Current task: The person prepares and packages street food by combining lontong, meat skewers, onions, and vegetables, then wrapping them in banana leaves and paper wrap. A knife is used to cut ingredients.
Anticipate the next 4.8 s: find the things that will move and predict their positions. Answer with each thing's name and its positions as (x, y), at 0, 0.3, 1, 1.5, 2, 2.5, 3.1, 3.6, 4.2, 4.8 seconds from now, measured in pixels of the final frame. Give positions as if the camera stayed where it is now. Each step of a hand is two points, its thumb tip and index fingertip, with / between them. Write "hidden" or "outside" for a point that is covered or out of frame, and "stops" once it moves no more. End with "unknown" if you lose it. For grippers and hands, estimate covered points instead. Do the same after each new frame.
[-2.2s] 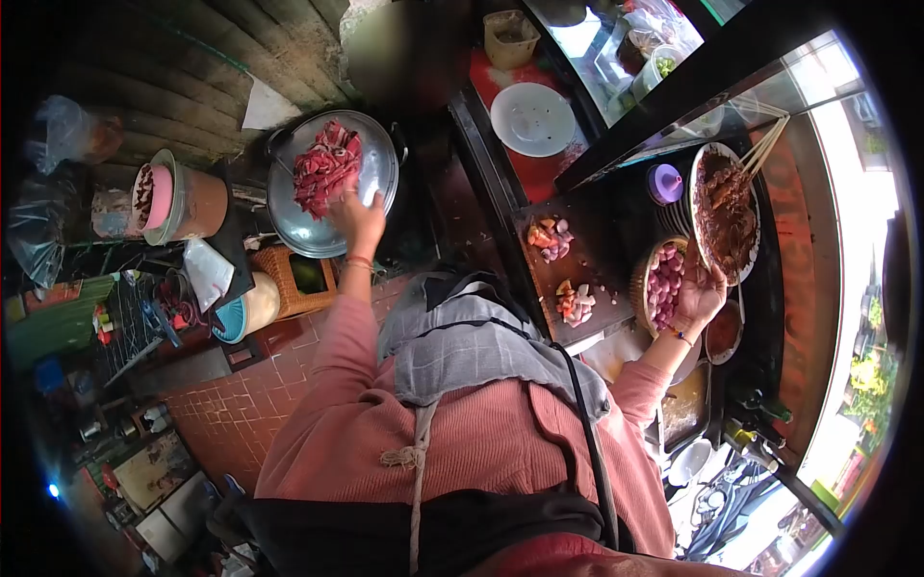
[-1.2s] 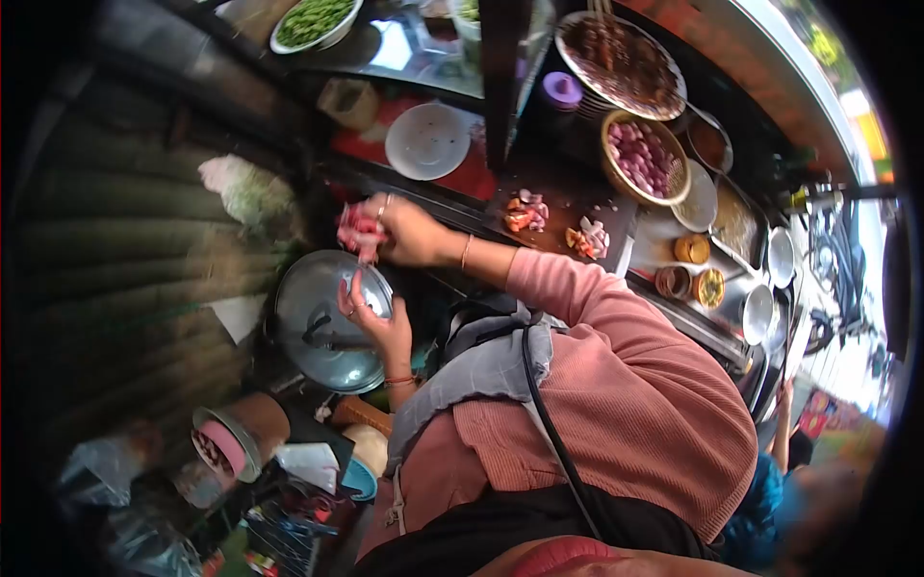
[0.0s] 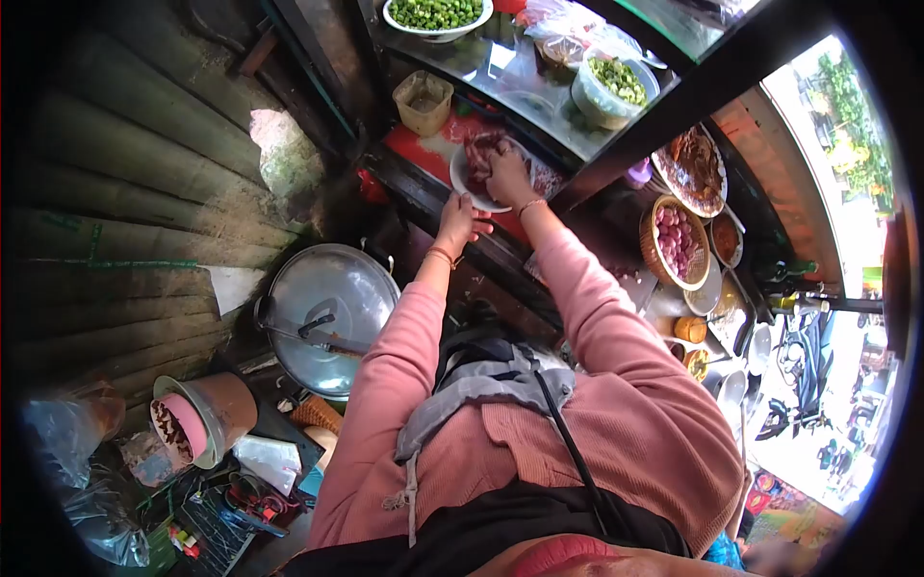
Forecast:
red patterned cloth: (484, 154) (483, 195) (412, 174) hidden hidden hidden (420, 156) stops
clear plastic bag of lontong: (101, 519) (101, 519) (101, 519) (101, 519) (100, 518) (92, 505) (109, 539) (109, 537) (142, 547) (122, 546)
left hand: (469, 194)/(474, 195) (462, 188)/(473, 191) (411, 342)/(417, 336) (171, 546)/(158, 527) (130, 554)/(122, 542) (136, 568)/(123, 546) (140, 567)/(130, 555) (142, 568)/(126, 552) (162, 552)/(145, 532) (233, 454)/(224, 432)
right hand: (480, 170)/(485, 156) (488, 187)/(485, 184) (383, 193)/(389, 171) unknown

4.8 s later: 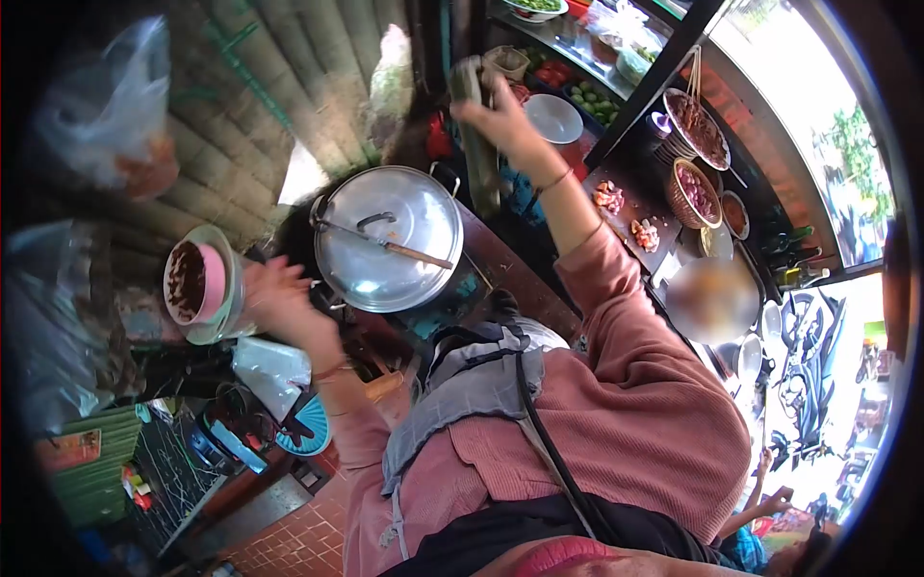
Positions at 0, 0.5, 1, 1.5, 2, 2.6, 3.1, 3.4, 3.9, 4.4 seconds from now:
banana-leaf lontong roll: (469, 123) (540, 171) (548, 179) (560, 206) (567, 245) (546, 234) (573, 233) (566, 239) (589, 260) (558, 215)
banana-leaf lontong roll: (485, 162) (561, 198) (566, 185) (570, 174) stops
left hand: (266, 284)/(262, 266) (549, 188)/(534, 170) (557, 181)/(552, 169) (568, 167)/(567, 169) (586, 217)/(585, 222) (570, 197)/(570, 206) (577, 210)/(575, 216) (573, 215)/(575, 224) (598, 240)/(593, 247) (582, 176)/(579, 187)
right hand: (452, 108)/(469, 85) (558, 172)/(567, 160) (569, 151)/(567, 148) (578, 176)/(581, 176) (593, 229)/(594, 233) (608, 248)/(607, 250) (591, 225)/(596, 220) (586, 234)/(593, 230) (609, 260)/(614, 267) (638, 295)/(640, 290)

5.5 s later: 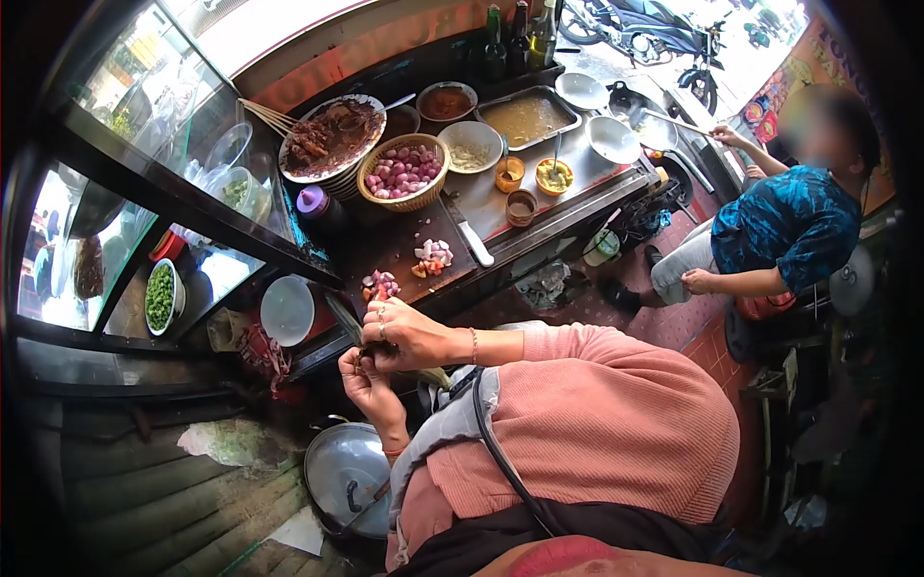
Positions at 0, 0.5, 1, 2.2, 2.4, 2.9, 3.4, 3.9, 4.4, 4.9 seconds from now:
banana-leaf lontong roll: (397, 361) (396, 364) (383, 352) (431, 310) (405, 358) (395, 367) (393, 368) (394, 366) (394, 372) (406, 360)
left hand: (363, 358)/(365, 352) (365, 373)/(365, 362) (348, 365)/(349, 362) (346, 433)/(379, 431) (341, 356)/(381, 338) (373, 349)/(400, 342) (375, 358)/(396, 352) (373, 356)/(399, 360) (373, 358)/(400, 357) (408, 357)/(407, 348)
right hand: (380, 359)/(375, 347) (377, 346)/(370, 337) (377, 320)/(375, 322) (433, 182)/(425, 191) (387, 222)/(378, 237) (374, 287)/(384, 296) (377, 294)/(388, 300) (384, 295)/(393, 292) (395, 308)/(385, 308) (372, 305)/(374, 298)

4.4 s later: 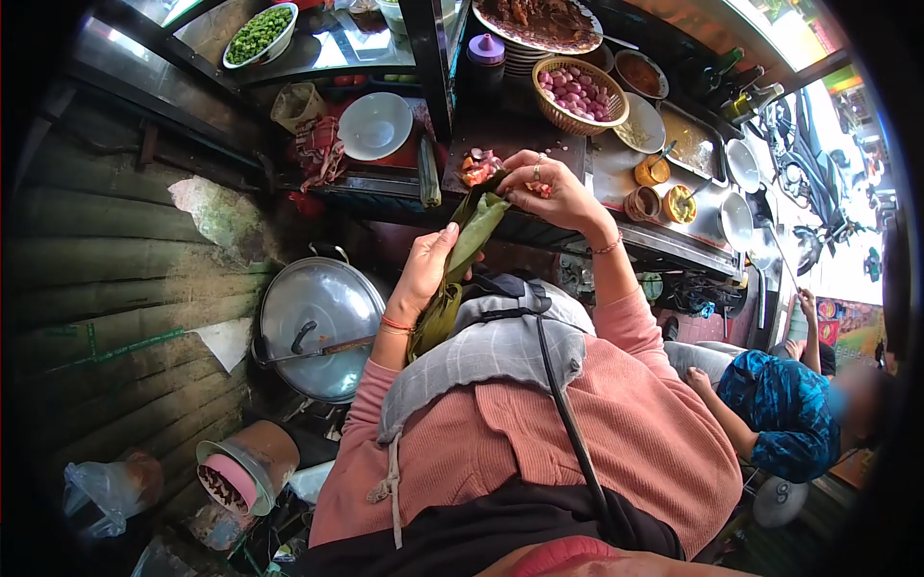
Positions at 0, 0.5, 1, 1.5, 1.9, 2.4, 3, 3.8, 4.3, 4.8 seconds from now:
banana-leaf lontong roll: (463, 252) (483, 250) (401, 262) (357, 302) (330, 311) (321, 292) (325, 288) (335, 200) (342, 176) (344, 168)
white-handled knife: (589, 173) (589, 173) (590, 185) (400, 202) (341, 168) (335, 172) (355, 174) (387, 151) (398, 147) (402, 152)
left hand: (454, 225)/(477, 243) (493, 250)/(492, 240) (377, 244)/(408, 252) (336, 295)/(363, 284) (311, 311)/(333, 297) (303, 291)/(325, 278) (308, 288)/(329, 275) (315, 176)/(342, 172) (330, 153)/(350, 158) (333, 146)/(353, 152)
right hand: (513, 197)/(505, 190) (491, 178)/(496, 173) (585, 197)/(589, 197) (429, 234)/(422, 216) (348, 179)/(348, 164) (345, 182)/(343, 194) (362, 191)/(368, 185) (409, 164)/(425, 165) stops

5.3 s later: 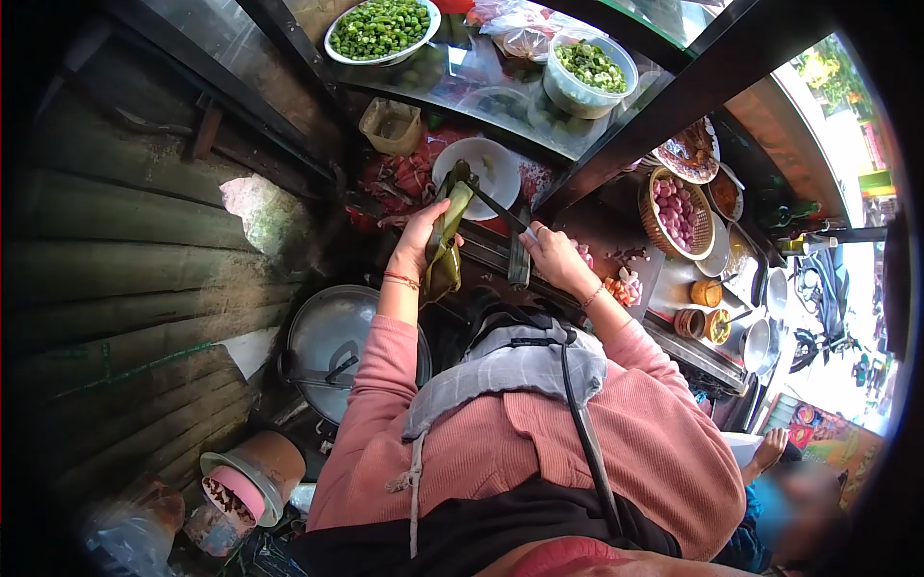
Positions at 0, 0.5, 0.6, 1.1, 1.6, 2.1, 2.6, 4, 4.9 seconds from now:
banana-leaf lontong roll: (446, 228) (448, 225) (449, 226) (451, 224) (455, 224) (459, 227) (466, 224) (451, 215) (451, 212)
left hand: (445, 200)/(459, 209) (446, 201)/(459, 211) (447, 200)/(459, 211) (448, 202)/(460, 209) (456, 209)/(463, 215) (459, 213)/(464, 221) (464, 214)/(479, 210) (459, 214)/(460, 203) (457, 202)/(458, 196)
right hand: (524, 236)/(536, 241) (518, 239)/(531, 239) (518, 239)/(531, 239) (519, 239)/(532, 239) (521, 243)/(534, 243) (519, 248)/(528, 246) (514, 242)/(517, 239) (507, 232)/(517, 232) (508, 223)/(518, 228)

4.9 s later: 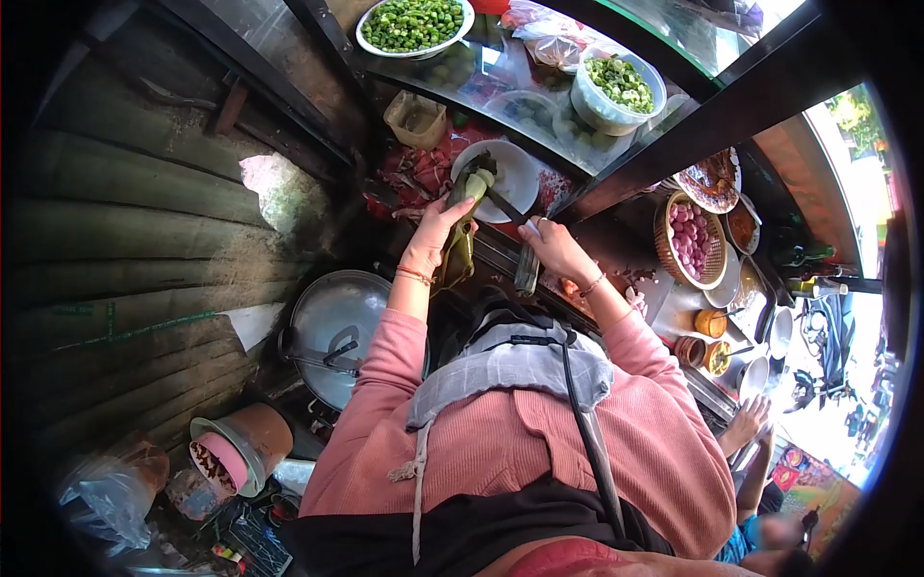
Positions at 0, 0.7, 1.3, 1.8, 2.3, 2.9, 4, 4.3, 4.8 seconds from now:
left hand: (473, 203)/(474, 197) (472, 197)/(476, 201) (477, 198)/(480, 202) (480, 191)/(482, 198) (481, 186)/(482, 197) (481, 193)/(487, 201) (473, 193)/(482, 193) (482, 197)/(489, 199) (476, 192)/(482, 193)

